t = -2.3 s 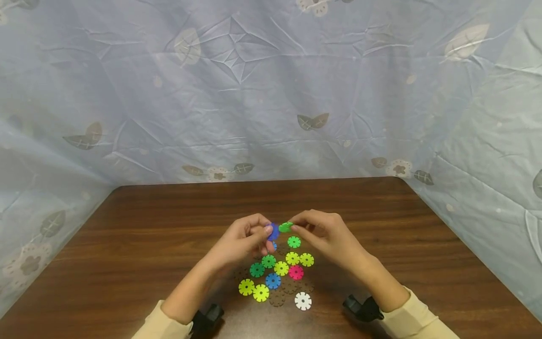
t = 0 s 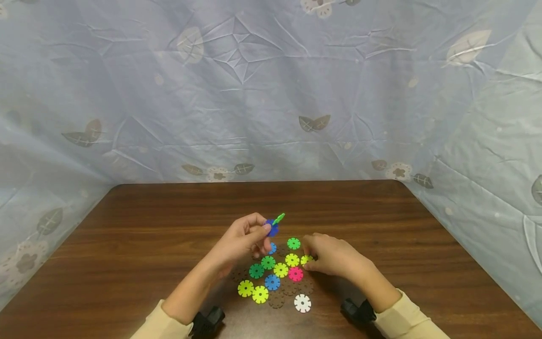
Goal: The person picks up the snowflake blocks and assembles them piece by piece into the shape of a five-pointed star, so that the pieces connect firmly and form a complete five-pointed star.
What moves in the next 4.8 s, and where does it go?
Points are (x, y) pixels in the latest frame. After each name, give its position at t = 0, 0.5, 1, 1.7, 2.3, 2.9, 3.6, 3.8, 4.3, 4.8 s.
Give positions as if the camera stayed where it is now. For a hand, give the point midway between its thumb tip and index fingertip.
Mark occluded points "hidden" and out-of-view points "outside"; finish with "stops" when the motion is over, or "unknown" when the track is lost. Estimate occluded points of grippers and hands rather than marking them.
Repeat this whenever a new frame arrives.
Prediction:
dark blue snowflake block: (271, 228) (272, 229) (273, 229) (277, 233) (278, 233) (280, 235) (279, 233) (278, 234) (268, 228) (234, 224)
green snowflake block: (279, 218) (278, 218) (278, 219) (283, 222) (283, 222) (283, 222) (284, 221) (283, 223) (273, 217) (237, 214)
yellow snowflake block: (307, 261) (307, 251) (292, 225) (286, 229) (287, 229) (287, 229) (287, 227) (285, 229) (278, 224) (242, 218)
left hand: (270, 230) (270, 231) (271, 230) (275, 233) (276, 235) (277, 236) (282, 235) (282, 236) (270, 231) (237, 226)
right hand: (304, 262) (302, 246) (295, 227) (291, 231) (290, 230) (291, 230) (292, 229) (290, 230) (290, 225) (290, 233)

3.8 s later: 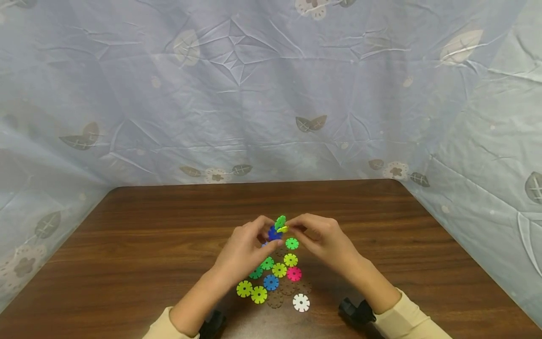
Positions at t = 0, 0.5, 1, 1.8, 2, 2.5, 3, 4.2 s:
dark blue snowflake block: (275, 234) (266, 228) (232, 225) (227, 229) stops
green snowflake block: (280, 222) (271, 217) (235, 215) (228, 221) stops
yellow snowflake block: (282, 229) (275, 224) (240, 218) (233, 224) stops
brown snowflake block: (239, 276) (239, 276) (239, 276) (239, 276) (239, 276) (239, 276) (239, 276) (244, 258)
left hand: (280, 236) (268, 231) (235, 227) (226, 233) (226, 234) (237, 252) (237, 274) (247, 261)
right hand: (288, 230) (288, 225) (288, 233) (289, 236) (289, 238) (303, 266) (305, 285) (303, 281)

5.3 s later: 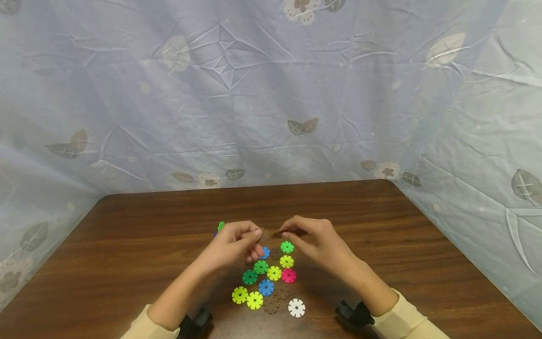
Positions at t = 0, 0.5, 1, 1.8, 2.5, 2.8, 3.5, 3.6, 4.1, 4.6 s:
brown snowflake block: (264, 235) (268, 239) (269, 241) (255, 227) (258, 227) (261, 230) (264, 233) (264, 233) (265, 230) (266, 228)
brown snowflake block: (278, 234) (275, 234) (276, 236) (260, 216) (262, 216) (266, 218) (269, 220) (269, 220) (268, 217) (271, 215)
yellow snowflake block: (286, 262) (286, 262) (286, 262) (285, 261) (288, 258) (281, 233) (273, 227) stops
left hand: (262, 237) (266, 240) (268, 241) (255, 228) (258, 232) (260, 235) (264, 234) (263, 234) (264, 233) (262, 223)
right hand: (281, 235) (281, 234) (281, 237) (286, 258) (286, 253) (279, 231) (278, 227) stops

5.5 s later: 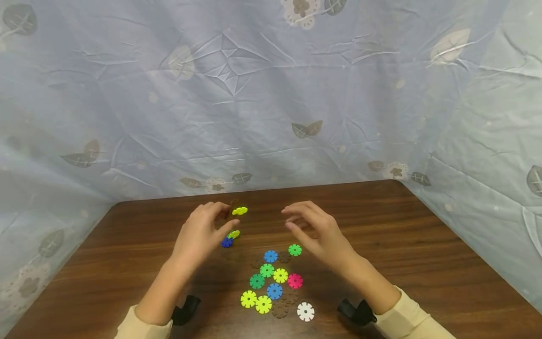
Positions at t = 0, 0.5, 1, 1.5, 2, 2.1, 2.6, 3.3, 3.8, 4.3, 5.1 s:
brown snowflake block: (231, 217) (201, 238) (198, 241) (198, 244) stops
brown snowflake block: (235, 204) (205, 228) (201, 233) stops
yellow snowflake block: (240, 211) (210, 233) (206, 239) stops
teal green snowflake block: (257, 282) (257, 282) (257, 282) (257, 282) (257, 282) (257, 282) (259, 280) (260, 274) (268, 241) (267, 234) (268, 237)
pink snowflake block: (295, 281) (295, 281) (295, 281) (295, 281) (295, 281) (295, 281) (293, 280) (296, 275) (284, 239) (278, 232) (276, 232)
left hand: (234, 219) (206, 241) (201, 246) (209, 233) (254, 276) (256, 279) (258, 281) (260, 273) (266, 244) (265, 236) (265, 241)
right hand: (284, 220) (285, 227) (286, 226) (288, 227) (293, 260) (293, 268) (293, 278) (294, 270) (284, 239) (280, 233) (277, 234)

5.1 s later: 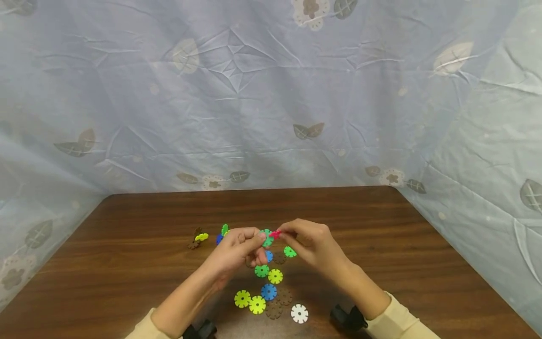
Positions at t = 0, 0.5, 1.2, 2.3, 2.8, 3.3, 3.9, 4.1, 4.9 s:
teal green snowflake block: (267, 237) (265, 242) (262, 239) (263, 237) (266, 237) (266, 238) (267, 237) (267, 237) (258, 227)
pink snowflake block: (275, 234) (274, 236) (269, 230) (269, 229) (271, 227) (272, 225) (273, 224) (273, 224) (265, 213)
green snowflake block: (290, 251) (290, 251) (289, 251) (287, 240) (282, 231) (278, 232) (276, 230) (276, 231) (267, 221)
left hand: (265, 242) (263, 240) (259, 236) (259, 237) (263, 236) (266, 237) (266, 236) (266, 236) (255, 219)
right hand: (277, 236) (277, 236) (287, 251) (285, 239) (285, 229) (283, 231) (282, 232) (282, 234) (271, 225)

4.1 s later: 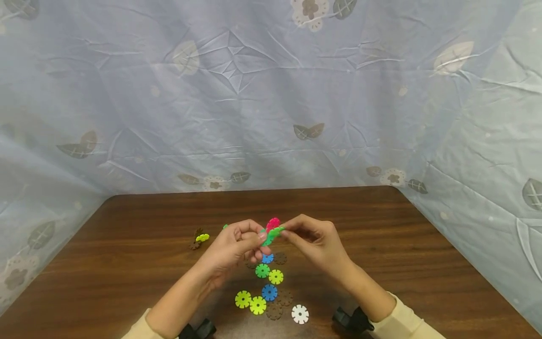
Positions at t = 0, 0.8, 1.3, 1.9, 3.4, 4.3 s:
teal green snowflake block: (267, 237) (258, 227) (252, 236) hidden (198, 259) (198, 259)
pink snowflake block: (273, 224) (265, 213) (258, 222) (208, 244) (204, 247) (204, 247)
green snowflake block: (276, 231) (267, 222) (258, 232) (211, 250) (207, 254) (207, 254)
yellow snowflake block: (243, 299) (243, 299) (243, 299) (243, 299) (244, 298) (255, 252)
brown snowflake block: (280, 258) (280, 258) (280, 258) (280, 258) (281, 257) (285, 233)
left hand: (266, 236) (254, 219) (255, 236) (206, 255) (247, 298) (257, 253)
right hand: (281, 234) (271, 225) (264, 231) (287, 208) (280, 256) (284, 234)

